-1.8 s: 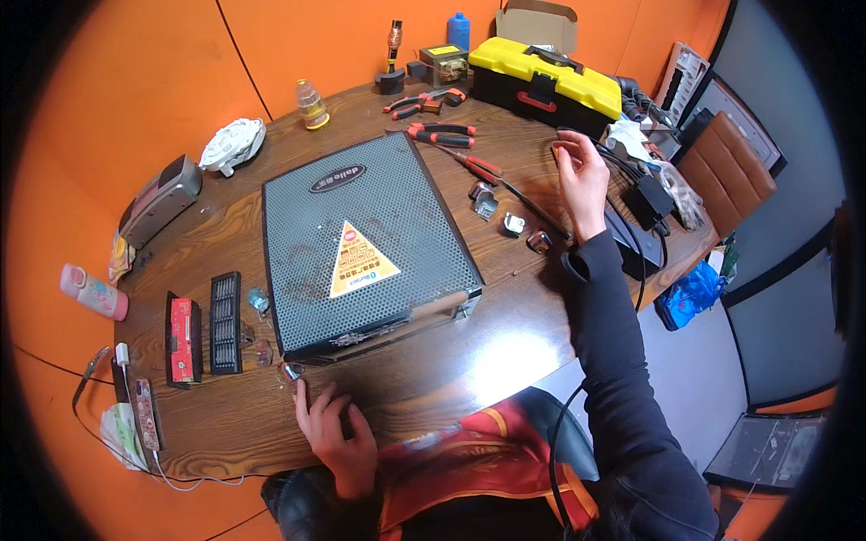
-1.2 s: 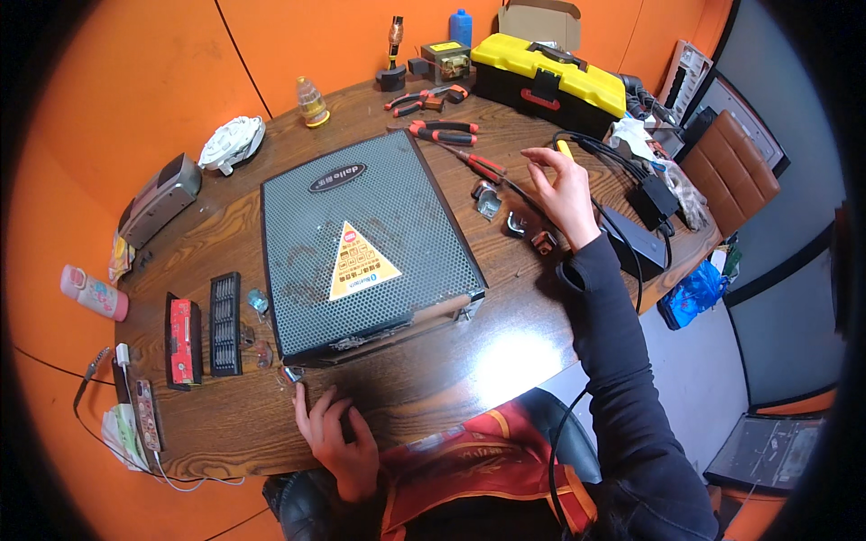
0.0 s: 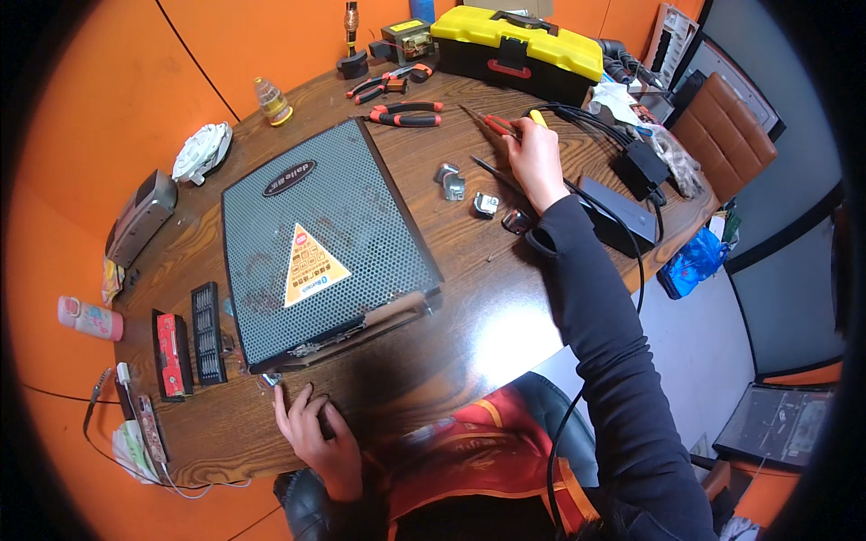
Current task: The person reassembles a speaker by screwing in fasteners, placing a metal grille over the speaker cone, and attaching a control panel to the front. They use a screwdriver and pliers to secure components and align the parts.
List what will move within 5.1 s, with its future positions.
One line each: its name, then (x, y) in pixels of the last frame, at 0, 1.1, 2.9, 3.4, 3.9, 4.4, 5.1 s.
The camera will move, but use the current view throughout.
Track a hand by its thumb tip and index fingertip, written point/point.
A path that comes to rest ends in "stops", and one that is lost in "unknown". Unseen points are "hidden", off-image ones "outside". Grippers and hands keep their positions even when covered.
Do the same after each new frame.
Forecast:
left hand: (323, 407)/(322, 401) (346, 407)/(324, 392) (318, 428)/(285, 395) (369, 346)/(347, 298) (311, 348)/(255, 324) (311, 398)/(300, 385) (248, 396)/(229, 386)
right hand: (505, 135)/(513, 130) (516, 127)/(520, 113) (510, 136)/(512, 122) (506, 128)/(510, 119) (496, 121)/(499, 108) stops

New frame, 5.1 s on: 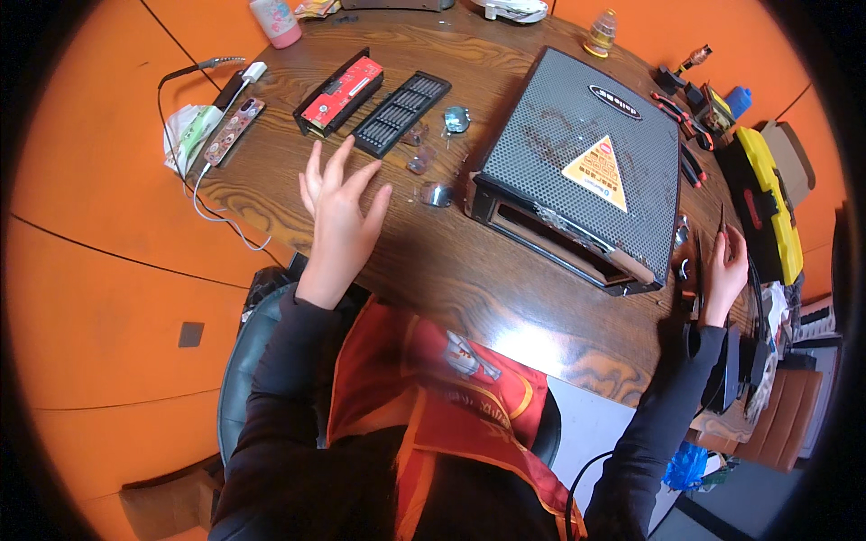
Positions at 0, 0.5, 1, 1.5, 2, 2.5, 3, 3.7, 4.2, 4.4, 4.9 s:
black control panel with red circuit board: (340, 95) (340, 95) (343, 91) (385, 150) (558, 297) (556, 308) (528, 301) (529, 300) (557, 262) (560, 255) (561, 252)
left hand: (384, 189)/(377, 165) (348, 128)/(325, 90) (342, 123)/(309, 103) (312, 223)/(343, 179) (444, 298)/(534, 310) (468, 311)/(481, 271) (490, 278)/(489, 264) (463, 273)/(458, 254) (486, 239)/(472, 226) (491, 231)/(475, 221) (495, 228)/(473, 208)
right hand: (721, 235)/(727, 227) (722, 236)/(728, 230) (721, 236)/(727, 228) (736, 223)/(740, 201) (531, 392)/(609, 258) (557, 353)/(617, 301) (545, 355)/(567, 296) (588, 354)/(596, 349) (613, 311)/(620, 303) (615, 299)/(625, 294) (621, 296)/(645, 295)

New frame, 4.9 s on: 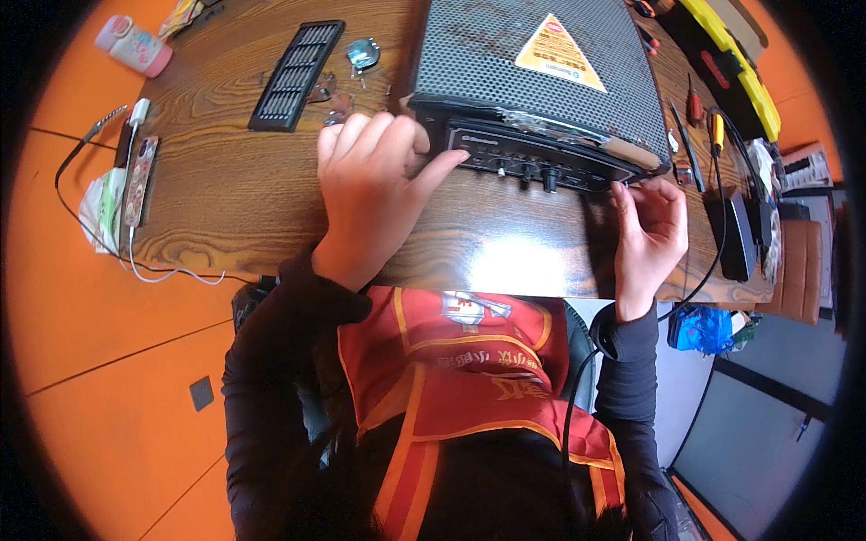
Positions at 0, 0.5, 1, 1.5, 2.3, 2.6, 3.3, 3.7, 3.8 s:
left hand: (451, 157)/(417, 145) (457, 149)/(441, 67) (456, 153)/(441, 78) (461, 159)/(456, 115) (459, 132)/(400, 42) (466, 137)/(407, 42) (458, 125)/(397, 38) (464, 129)/(402, 45) (472, 133)/(409, 48)
right hand: (615, 188)/(641, 181) (613, 185)/(666, 129) (615, 182)/(669, 131) (603, 183)/(667, 129) (595, 179)/(663, 125) (600, 176)/(660, 119) (618, 155)/(657, 124) (619, 163)/(663, 123) (622, 164)/(669, 125)

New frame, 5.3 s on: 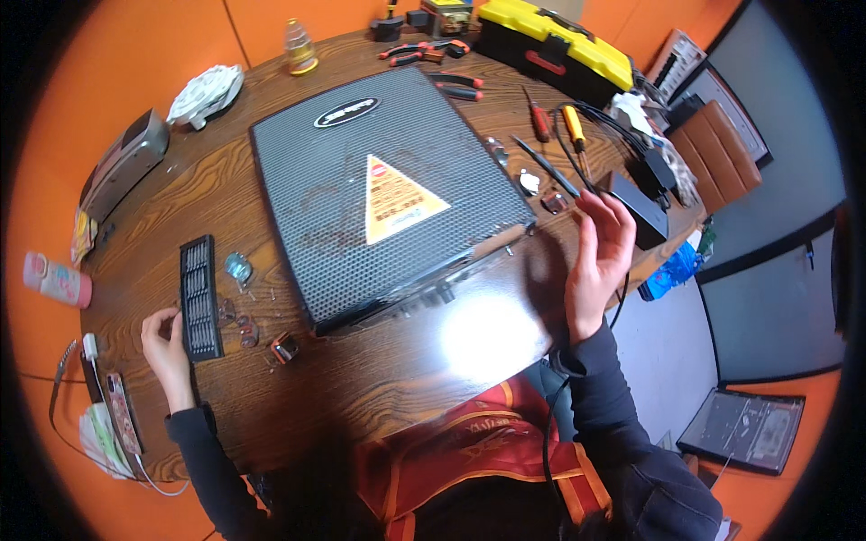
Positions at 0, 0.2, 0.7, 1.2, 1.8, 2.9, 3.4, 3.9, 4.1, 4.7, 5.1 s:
slim gray precision screwdriver: (548, 166) (548, 166) (539, 162) (553, 120) (581, 282) (449, 370) (450, 367) (500, 354) (516, 341) (539, 301) (528, 299)
small metal screw: hidden hidden hidden hidden hidden (387, 357) (390, 357) (445, 312) (466, 293) (525, 239) (501, 239)
left hand: (174, 317)/(172, 316) (172, 315)/(172, 316) (171, 317)/(168, 319) (160, 313)/(160, 314) (192, 360)/(195, 353) (380, 349)/(385, 355) (381, 346)/(384, 357) (448, 306)/(453, 314) (486, 289)/(488, 284) (499, 291)/(486, 275) (447, 263)/(431, 220)
right hand: (587, 216)/(604, 191) (586, 187)/(590, 168) (555, 174)/(559, 173) (569, 154)/(566, 138) (559, 302)/(561, 278) (491, 379)/(472, 367) (488, 383)/(474, 361) (508, 372)/(520, 362) (518, 366)/(525, 344) (539, 340)/(545, 297) (534, 336)/(535, 294)

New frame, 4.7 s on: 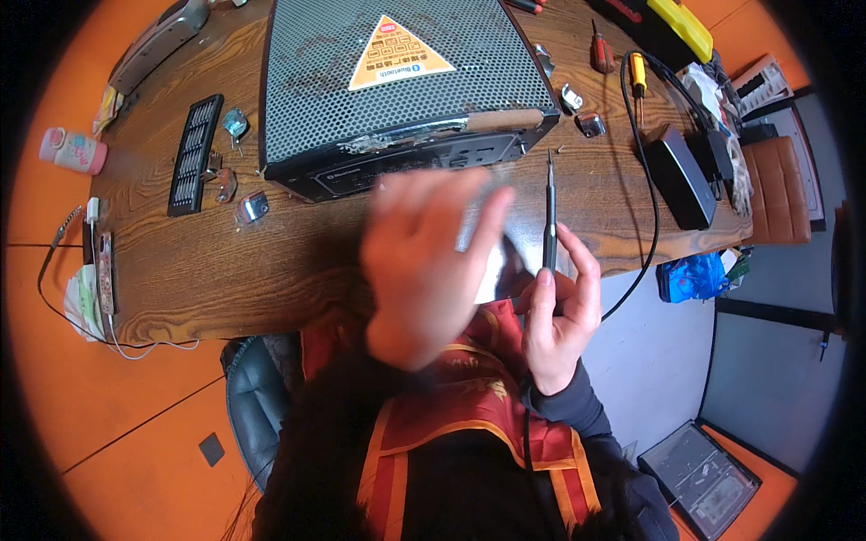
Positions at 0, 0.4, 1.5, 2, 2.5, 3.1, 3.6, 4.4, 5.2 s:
slim gray precision screwdriver: (549, 227) (537, 220) (544, 210) (556, 210) stops
small metal screw: (551, 153) (523, 143) (525, 140) (530, 137) (537, 137) stops
left hand: (499, 188)/(486, 162) (448, 145)/(437, 89) (452, 142)/(438, 91) (461, 143)/(448, 91) stops
right hand: (537, 274)/(558, 226) (533, 268)/(547, 218) (539, 253)/(553, 204) (553, 238)/(567, 224) (551, 236)/(566, 220) (554, 228)/(564, 217) (551, 229)/(563, 218) (549, 224)/(560, 212) (544, 219)/(553, 199)

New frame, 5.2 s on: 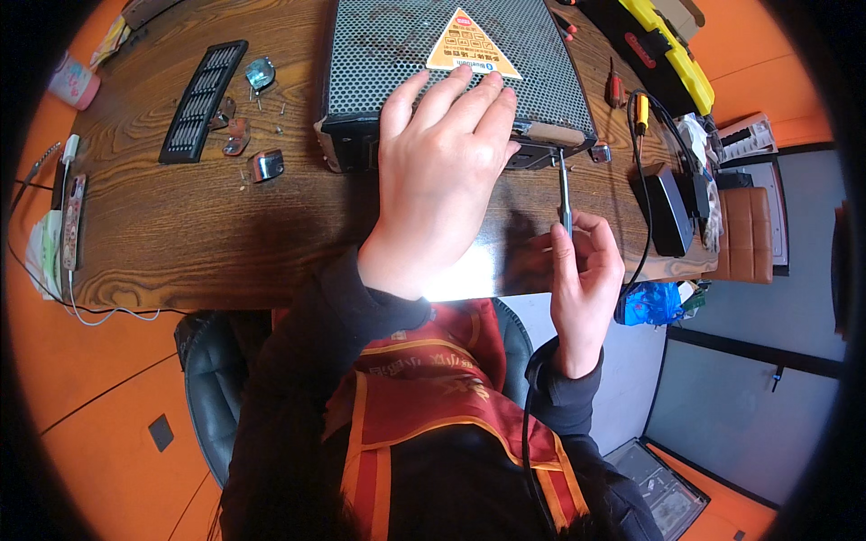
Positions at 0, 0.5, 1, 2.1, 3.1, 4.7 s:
slim gray precision screwdriver: (566, 216) (570, 231) (574, 215) (574, 256) (574, 238) (581, 221)
right hand: (554, 227)/(563, 211) (566, 209)/(555, 207) (575, 200)/(569, 199) (582, 180)/(554, 212) (567, 274)/(590, 250) (579, 233)/(594, 221)

